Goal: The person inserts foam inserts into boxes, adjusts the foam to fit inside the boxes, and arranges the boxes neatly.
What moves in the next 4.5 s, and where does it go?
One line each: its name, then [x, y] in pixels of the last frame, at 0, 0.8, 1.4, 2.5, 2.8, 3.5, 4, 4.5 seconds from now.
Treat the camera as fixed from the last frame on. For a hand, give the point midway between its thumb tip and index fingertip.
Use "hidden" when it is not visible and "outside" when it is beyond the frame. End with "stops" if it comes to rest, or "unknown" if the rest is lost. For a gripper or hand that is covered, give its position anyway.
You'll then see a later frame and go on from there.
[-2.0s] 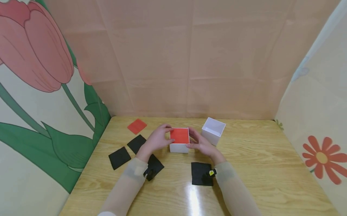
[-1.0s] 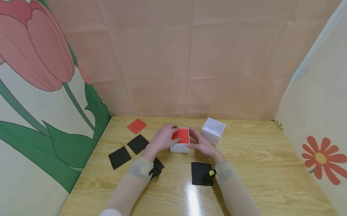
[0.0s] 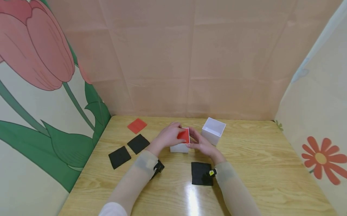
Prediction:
left hand: [192, 136] [187, 135] [183, 137] [183, 137] [183, 137] [179, 135] [161, 130] [147, 124]

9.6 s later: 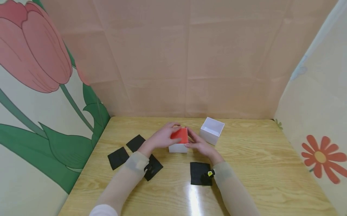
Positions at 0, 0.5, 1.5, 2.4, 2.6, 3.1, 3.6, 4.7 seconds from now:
left hand: [188, 134] [192, 136] [191, 138] [178, 136] stops

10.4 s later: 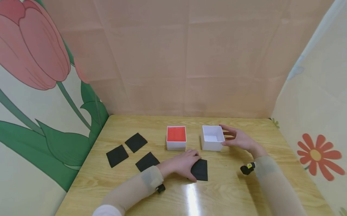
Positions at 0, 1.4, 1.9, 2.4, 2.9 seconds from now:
black foam square: [198, 170] [201, 163] [207, 144] [212, 134] [214, 134]
left hand: [206, 170] [208, 163] [214, 144] [219, 134] [220, 134]

